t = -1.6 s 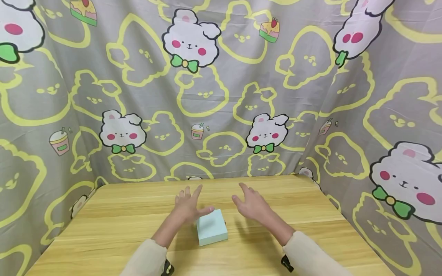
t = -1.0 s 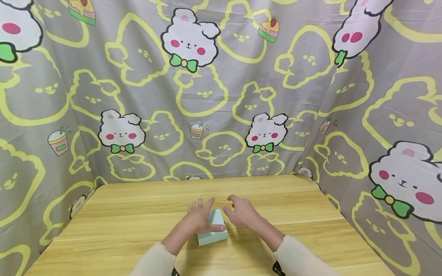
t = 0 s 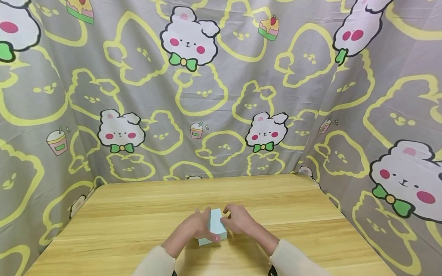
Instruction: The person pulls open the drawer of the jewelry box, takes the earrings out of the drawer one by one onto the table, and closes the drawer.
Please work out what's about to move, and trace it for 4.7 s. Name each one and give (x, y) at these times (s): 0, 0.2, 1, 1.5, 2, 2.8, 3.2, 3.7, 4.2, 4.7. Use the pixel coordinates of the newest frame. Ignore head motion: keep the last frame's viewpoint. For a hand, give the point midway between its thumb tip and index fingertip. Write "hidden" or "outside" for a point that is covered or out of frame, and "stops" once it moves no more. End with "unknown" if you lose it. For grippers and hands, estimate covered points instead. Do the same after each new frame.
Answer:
left hand: (213, 225) (213, 225) (215, 222) (214, 219) (210, 215) stops
right hand: (223, 219) (222, 221) (222, 223) (222, 224) (222, 223) (222, 223) (225, 220) (226, 220) (226, 221) (234, 222)

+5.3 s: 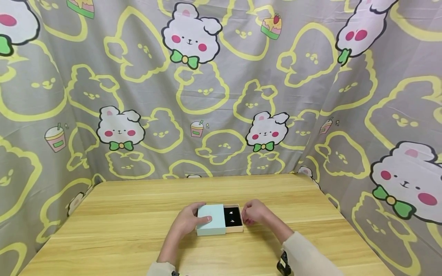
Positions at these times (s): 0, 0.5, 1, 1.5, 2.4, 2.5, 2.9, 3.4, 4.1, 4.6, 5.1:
right hand: (245, 221) (245, 215) (233, 216) (233, 222) (239, 222) stops

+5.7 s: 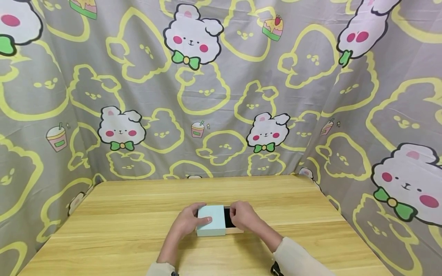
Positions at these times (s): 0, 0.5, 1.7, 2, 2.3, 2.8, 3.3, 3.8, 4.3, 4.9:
small silver stud earring: hidden (233, 216) (257, 206) (263, 209) (266, 209) (269, 211) stops
right hand: (236, 221) (236, 219) (260, 207) (266, 209) (269, 209) (271, 210) (272, 211) (273, 209) (256, 205) (234, 211)

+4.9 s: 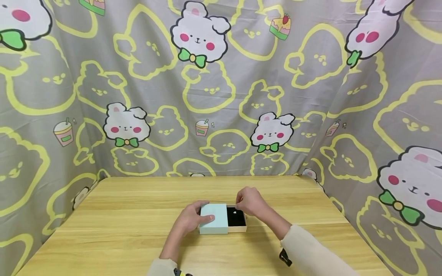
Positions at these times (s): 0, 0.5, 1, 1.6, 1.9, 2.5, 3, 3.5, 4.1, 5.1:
small silver stud earring: (235, 212) (234, 212) hidden hidden hidden hidden hidden (235, 210) (248, 204) (273, 210)
right hand: (238, 210) (235, 213) (236, 215) (237, 215) (238, 216) (237, 217) (238, 216) (240, 214) (251, 206) (277, 209)

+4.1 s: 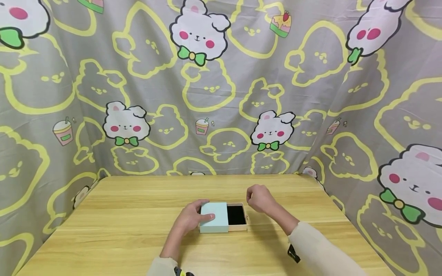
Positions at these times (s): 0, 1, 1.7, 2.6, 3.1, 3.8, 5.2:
small silver stud earring: (248, 202) (273, 209) (278, 213) (278, 214) (278, 214) hidden hidden
right hand: (252, 205) (277, 208) (282, 211) (282, 212) (282, 211) (262, 203) (243, 210)

